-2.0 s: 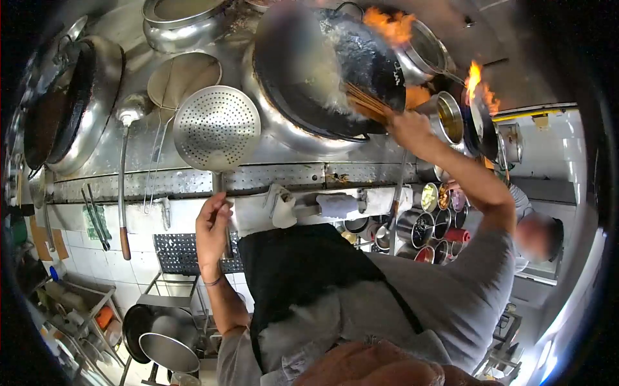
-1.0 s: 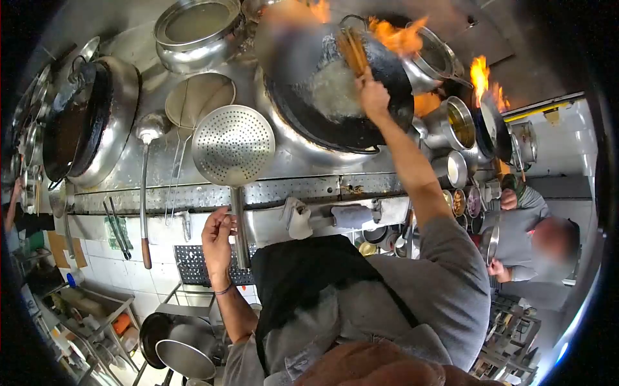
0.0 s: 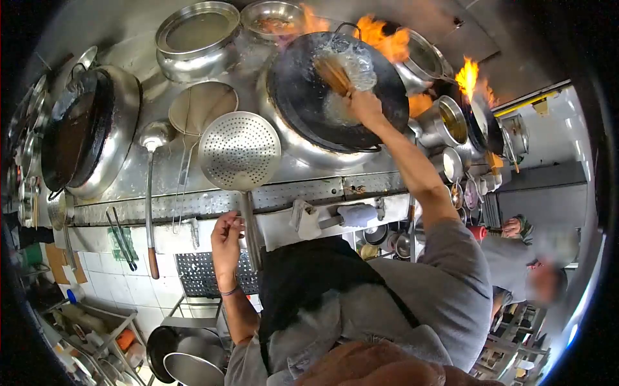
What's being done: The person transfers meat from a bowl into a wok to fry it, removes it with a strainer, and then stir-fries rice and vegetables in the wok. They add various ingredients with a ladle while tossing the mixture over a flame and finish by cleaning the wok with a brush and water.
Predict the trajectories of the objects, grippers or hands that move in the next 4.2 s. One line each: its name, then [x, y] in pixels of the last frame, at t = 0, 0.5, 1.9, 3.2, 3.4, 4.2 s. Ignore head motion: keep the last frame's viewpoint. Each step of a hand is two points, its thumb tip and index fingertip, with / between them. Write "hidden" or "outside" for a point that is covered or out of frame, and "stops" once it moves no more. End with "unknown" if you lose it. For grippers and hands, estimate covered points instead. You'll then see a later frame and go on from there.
bamboo wok brush: [338, 77] [327, 106] [347, 90] [375, 71] [331, 65] [368, 14]
white cloth: [307, 219] [307, 219] [306, 218] [277, 228] [280, 231] [257, 252]
left hand: [236, 222]/[237, 214] [260, 228]/[260, 220] [312, 214]/[302, 206] [273, 231]/[279, 213] [274, 232]/[282, 212] [251, 252]/[258, 237]
right hand: [347, 105]/[351, 98] [345, 121]/[348, 107] [354, 109]/[356, 100] [382, 95]/[385, 88] [335, 89]/[341, 78] [365, 36]/[371, 30]

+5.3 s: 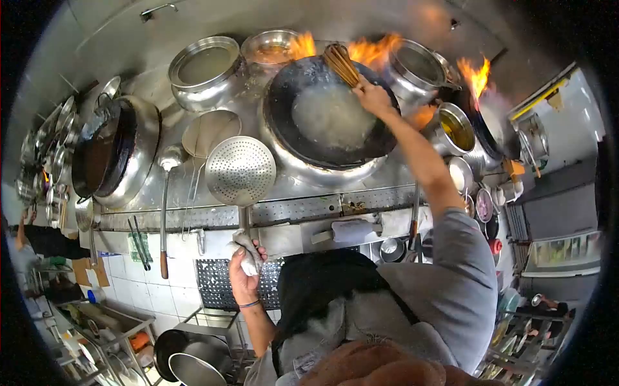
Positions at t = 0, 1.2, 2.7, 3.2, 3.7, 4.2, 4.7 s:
black wok: [332, 112] [330, 111] [334, 114] [333, 113] [328, 124] [255, 98] [231, 43]
bamboo wok brush: [345, 69] [443, 104] [402, 105] [401, 185] [407, 187] stops
white cloth: [247, 253] [339, 169] [338, 168] [338, 168] [306, 195] [237, 154] [229, 61]
left hand: [239, 250]/[249, 241] [330, 150]/[340, 158] [340, 156]/[343, 158] [341, 154]/[341, 158] [313, 181]/[312, 184] [239, 136]/[247, 141] [227, 54]/[232, 55]
right hand: [353, 97]/[354, 87] [447, 130]/[451, 120] [416, 121]/[420, 109] [403, 203]/[411, 194] [405, 209]/[413, 201] stops

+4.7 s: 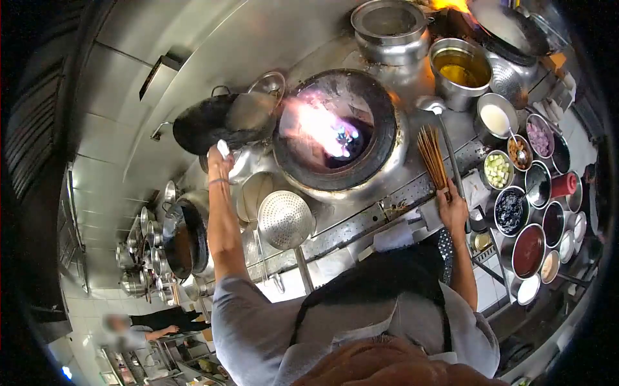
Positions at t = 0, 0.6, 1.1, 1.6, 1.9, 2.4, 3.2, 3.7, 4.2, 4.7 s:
black wok: [225, 123] [229, 97] [267, 156] [311, 139] [312, 137] [311, 138] [322, 139] [326, 130] [330, 137] [333, 149]
bamboo wok brush: [435, 164] [433, 164] [438, 165] [329, 14] [313, 83] [331, 65] [341, 163] [326, 149] [425, 150] [431, 164]
white cloth: [222, 149] [239, 129] [258, 225] [359, 179] [369, 178] [369, 176] [356, 188] [331, 212] [318, 208] [307, 175]
left hand: [217, 145]/[221, 144] [231, 123]/[231, 127] [256, 212]/[257, 212] [333, 183]/[334, 185] [338, 178]/[342, 179] [339, 178]/[342, 178] [342, 184]/[345, 185] [354, 204]/[355, 205] [339, 204]/[340, 205] [324, 187]/[335, 191]
right hand: [441, 192]/[450, 178] [439, 192]/[449, 177] [441, 191]/[445, 183] [318, 76]/[330, 40] [317, 107]/[315, 85] [330, 104]/[332, 82] [364, 157]/[359, 151] [367, 169]/[360, 144] [441, 185]/[441, 177] [454, 223]/[463, 210]

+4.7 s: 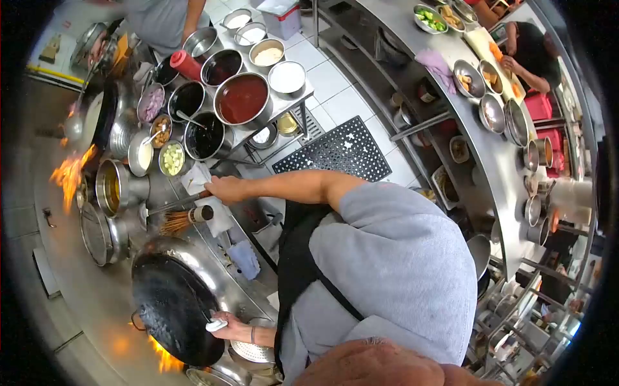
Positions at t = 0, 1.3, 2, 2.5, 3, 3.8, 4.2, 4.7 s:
white cloth: [217, 324] [281, 285] hidden hidden [283, 292] stops
long steel ladle: [174, 204] [109, 203] [102, 219] [165, 310] [186, 294] [203, 107] [219, 41] [211, 39]
left hand: [206, 322]/[209, 312] [264, 291]/[262, 303] [196, 306]/[188, 314] [192, 317]/[200, 317] [191, 315]/[199, 316] [187, 306]/[194, 308] stops
right hand: [222, 199]/[211, 190] [130, 193]/[129, 188] [115, 197]/[122, 195] [188, 284]/[176, 284] [219, 264]/[199, 268] [259, 142]/[246, 124] [241, 56]/[242, 56] [227, 42]/[230, 46]

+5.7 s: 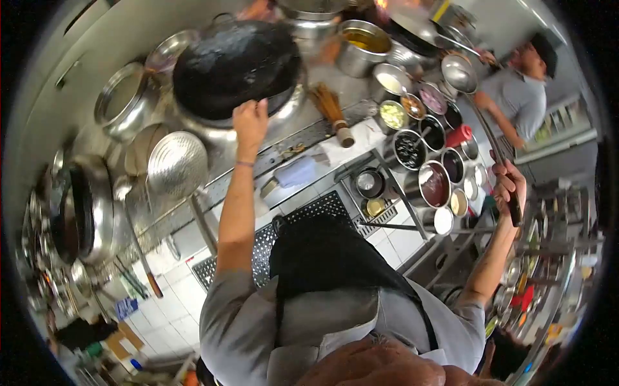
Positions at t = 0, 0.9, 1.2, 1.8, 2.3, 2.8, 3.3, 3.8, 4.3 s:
long steel ladle: [486, 130] [289, 78] [324, 99] [414, 109] [416, 108] [414, 111] [411, 113] [411, 115] [408, 118]
left hand: [265, 102]/[258, 112] [263, 108]/[264, 107] [263, 104]/[259, 100] [379, 100]/[382, 88] stops
right hand: [508, 161]/[494, 153] [309, 121]/[305, 96] [336, 143]/[341, 126] [415, 141]/[421, 130] [417, 141]/[422, 129] [415, 143]/[420, 132] [414, 144]/[419, 133] [414, 144]/[418, 134] [409, 146]/[414, 136]

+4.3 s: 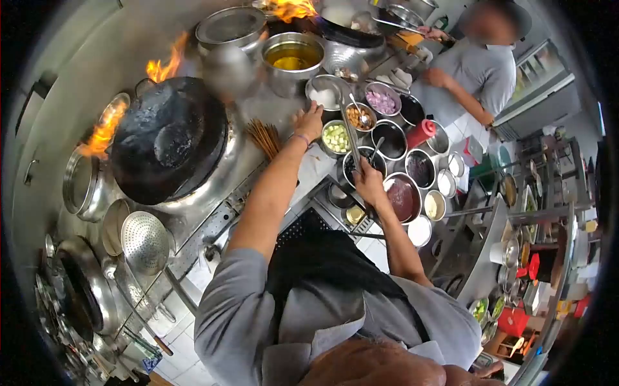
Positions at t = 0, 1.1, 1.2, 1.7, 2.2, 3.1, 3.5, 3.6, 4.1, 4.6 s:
long steel ladle: [351, 137] [359, 130] [361, 129] [359, 127] [214, 150] [215, 151] [259, 131] [303, 128] [352, 132] [350, 127]
left hand: [316, 121]/[321, 106] [317, 122]/[321, 107] [317, 122]/[321, 107] [299, 141]/[305, 125] [291, 246]/[292, 241] [285, 246]/[284, 249] [296, 239]/[296, 241] [292, 242]/[292, 242] [286, 242]/[285, 243] [274, 256]/[274, 257]
right hand: [358, 170]/[362, 156] [367, 152]/[366, 157] [372, 149]/[372, 154] [387, 152]/[380, 151] [246, 167]/[245, 167] [235, 179]/[231, 168] [284, 174]/[280, 153] [321, 177]/[318, 158] [354, 160]/[352, 154] [362, 160]/[362, 164]

